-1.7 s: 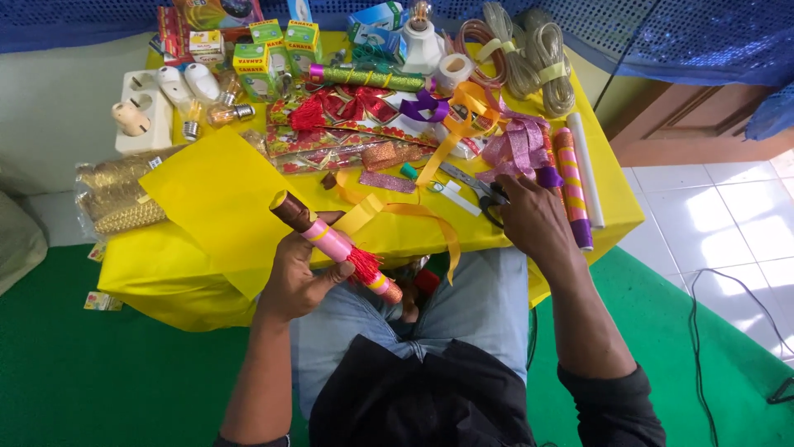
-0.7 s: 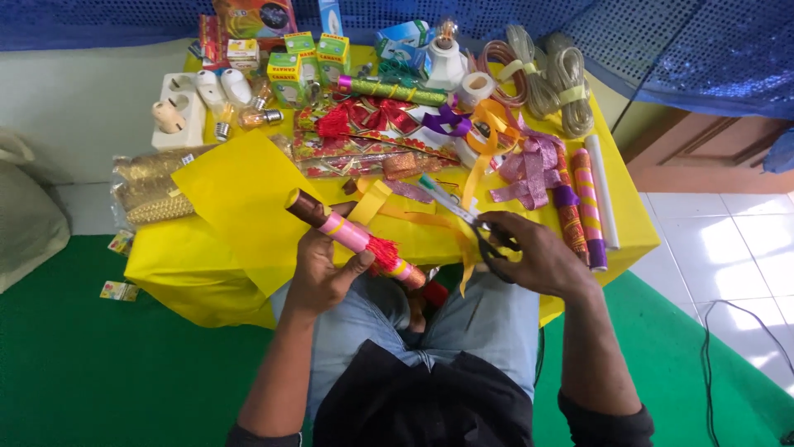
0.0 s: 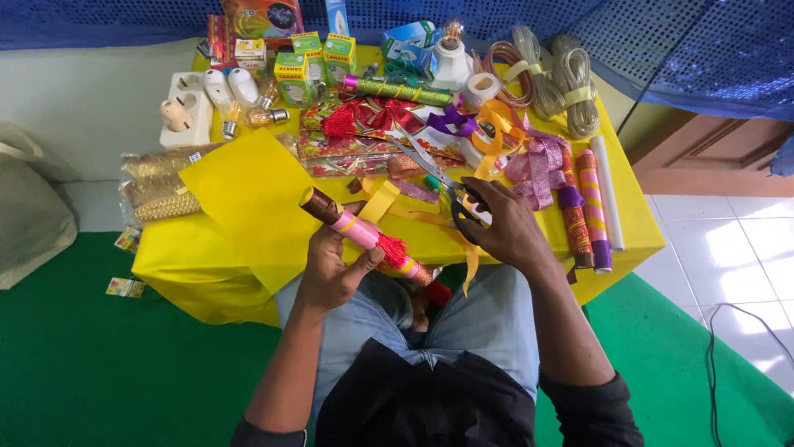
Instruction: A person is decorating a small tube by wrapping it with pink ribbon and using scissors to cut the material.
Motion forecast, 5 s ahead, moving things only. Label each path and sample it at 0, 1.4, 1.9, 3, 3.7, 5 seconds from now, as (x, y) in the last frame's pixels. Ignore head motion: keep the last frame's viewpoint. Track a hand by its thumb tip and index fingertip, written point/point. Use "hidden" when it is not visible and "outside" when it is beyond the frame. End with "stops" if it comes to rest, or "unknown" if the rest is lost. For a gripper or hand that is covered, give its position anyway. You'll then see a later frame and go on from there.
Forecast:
pink ribbon-wrapped tube with red tassel: (366, 237) (376, 232) (390, 238) (364, 214) stops
black-handled scissors: (447, 184) (433, 209) (444, 172) (464, 163) (462, 164) (469, 166)
yellow tape roll: (378, 202) (380, 201) (404, 202) (419, 202) (419, 197) (419, 192)
left hand: (387, 257)/(374, 221) (390, 249)/(378, 215) (401, 251)/(400, 223) (380, 215)/(375, 215) (365, 208)/(351, 203) (428, 200)/(420, 172)
right hand: (459, 224)/(459, 181) (441, 253)/(436, 206) (451, 194)/(435, 176) (480, 195)/(450, 171) (478, 196)/(449, 171) (465, 205)/(484, 168)

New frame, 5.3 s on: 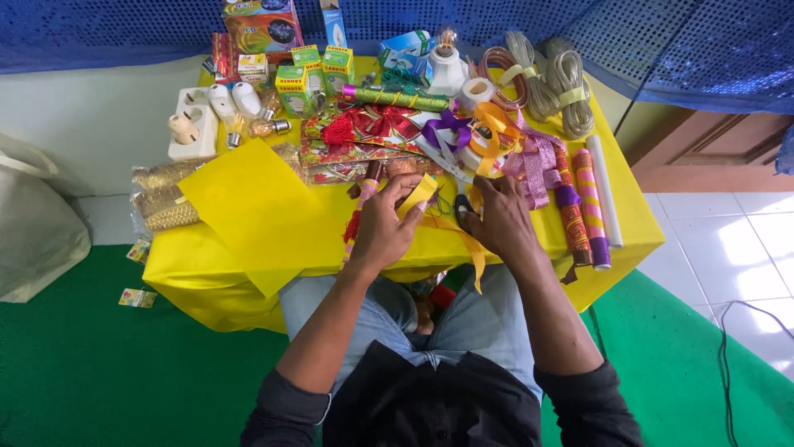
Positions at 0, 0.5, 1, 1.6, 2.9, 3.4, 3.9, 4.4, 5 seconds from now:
yellow tape roll: (417, 195) (424, 195) (435, 199) (434, 202) (429, 203) (421, 177) (429, 192) stops
left hand: (424, 204)/(422, 177) (434, 216)/(434, 188) (442, 209)/(439, 187) (443, 200)/(444, 202) (447, 199)/(449, 208) (440, 185)/(440, 185) (442, 203)/(445, 197) (438, 205)/(436, 207) (435, 216)/(434, 218)
right hand: (467, 215)/(475, 181) (437, 194)/(444, 183) (447, 188)/(445, 191) (458, 187)/(455, 192) (469, 211)/(459, 216) (490, 195)/(479, 197) (470, 201)/(465, 202) (459, 205)/(448, 204) (450, 205)/(446, 197)

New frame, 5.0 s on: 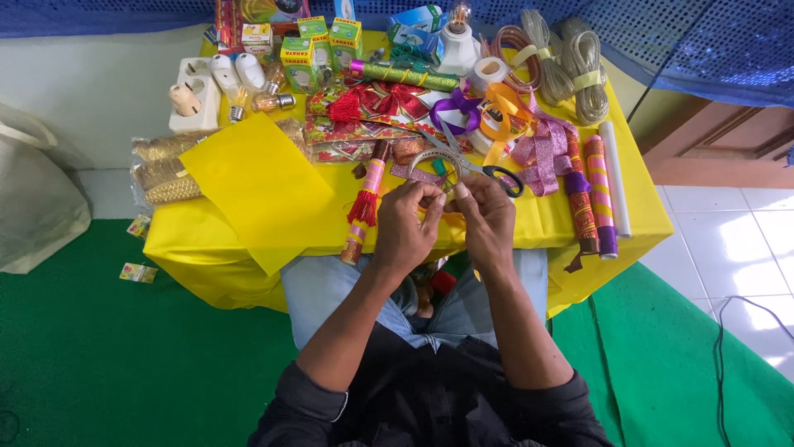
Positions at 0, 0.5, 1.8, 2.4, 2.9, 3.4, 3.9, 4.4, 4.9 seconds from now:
pink ribbon-wrapped tube with red tassel: (366, 204) (366, 204) (366, 204) (366, 204) (366, 204) (366, 204) (369, 194) (367, 184) (391, 169)
left hand: (443, 196)/(442, 199) (446, 200)/(446, 197) (425, 201)/(426, 192) (424, 205)/(432, 201) (424, 208)/(432, 205) (437, 217)/(447, 209) (372, 195)/(355, 180) (374, 184)/(362, 173) (397, 188)/(391, 163)
right hand: (459, 186)/(454, 178) (454, 195)/(451, 195) (459, 190)/(452, 190) (453, 187)/(452, 185) (466, 180)/(468, 175) (451, 209)/(451, 210) (452, 207)/(449, 209) (443, 216)/(442, 209) (420, 231)/(444, 179)

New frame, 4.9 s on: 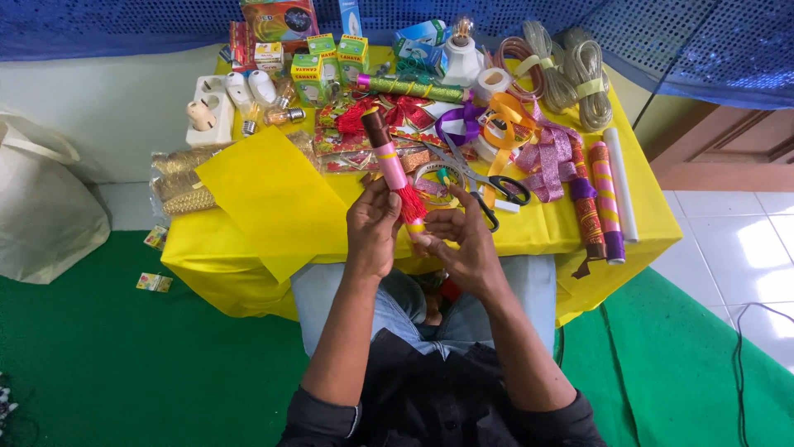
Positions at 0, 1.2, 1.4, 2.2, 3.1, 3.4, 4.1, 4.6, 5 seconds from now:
pink ribbon-wrapped tube with red tassel: (396, 178) (397, 205) (402, 208) (410, 208) (406, 209) (405, 215) (408, 208) (402, 197) (409, 187)
left hand: (401, 195)/(396, 172) (409, 214)/(411, 189) (415, 218)/(420, 193) (407, 217)/(413, 199) (410, 216)/(390, 191) (417, 213)/(395, 199) (411, 200)/(387, 194) (409, 191)/(389, 176) (417, 198)/(409, 174)
right hand: (425, 237)/(448, 186) (431, 221)/(465, 173) (430, 216)/(453, 172) (436, 214)/(449, 178) (440, 207)/(443, 182) (440, 210)/(438, 191) (423, 210)/(423, 196) (414, 204)/(423, 189) (423, 198)/(443, 176)

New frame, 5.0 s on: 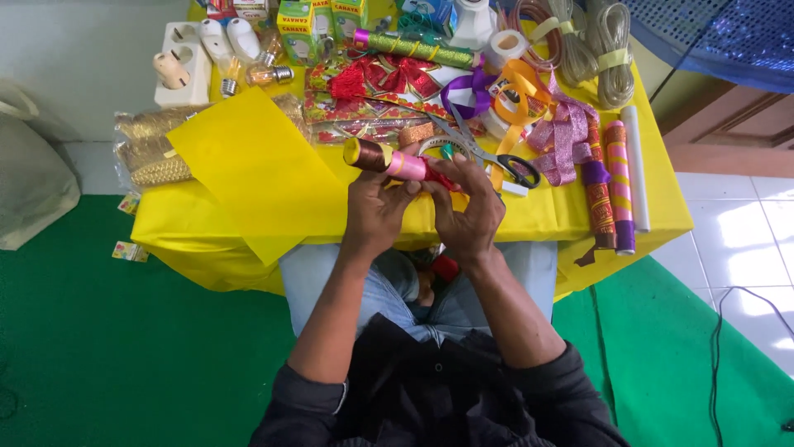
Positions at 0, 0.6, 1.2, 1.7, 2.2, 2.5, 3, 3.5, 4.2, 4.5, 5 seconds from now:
pink ribbon-wrapped tube with red tassel: (414, 168) (390, 167) (393, 175) (403, 184) (406, 188) (407, 189) (402, 183) (403, 181) (396, 175) (387, 168) (384, 165)
left hand: (422, 179)/(414, 151) (396, 179)/(403, 163) (398, 183)/(404, 169) (412, 197)/(413, 190) (420, 190)/(414, 181) (421, 192)/(415, 181) (412, 192)/(406, 182) (416, 190)/(411, 172) (407, 180)/(404, 166) (395, 179)/(393, 158) (390, 176)/(383, 145)
right hand: (429, 180)/(455, 157) (492, 158)/(494, 132) (434, 175)/(431, 173) (434, 166)/(428, 170) (425, 171)/(420, 171) (428, 171)/(423, 166) (421, 184)/(411, 172) (406, 210)/(407, 175) (400, 206)/(401, 173) (437, 193)/(453, 154) (446, 191)/(460, 161)

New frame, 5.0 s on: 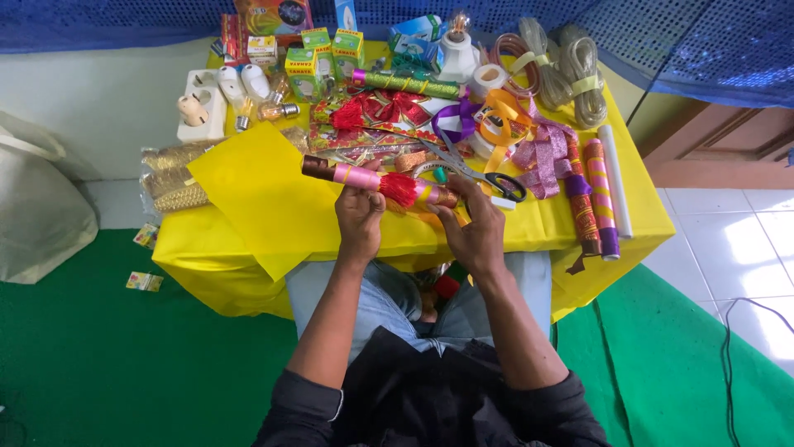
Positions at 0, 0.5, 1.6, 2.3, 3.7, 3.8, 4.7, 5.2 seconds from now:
pink ribbon-wrapped tube with red tassel: (380, 184) (383, 188) (377, 183) (371, 177) (378, 157) stops
left hand: (385, 193)/(378, 167) (395, 196)/(383, 169) (381, 193)/(374, 162) (387, 196)/(373, 165) (407, 201)/(404, 173) (410, 200)/(405, 174) (395, 184)/(394, 173) (395, 185)/(393, 175)
right hand: (436, 205)/(447, 178) (439, 209)/(455, 181) (427, 217)/(434, 200) (414, 224)/(418, 204) (415, 218)/(432, 195) (413, 219)/(431, 194) (454, 237)/(458, 221) (461, 222)/(462, 211)

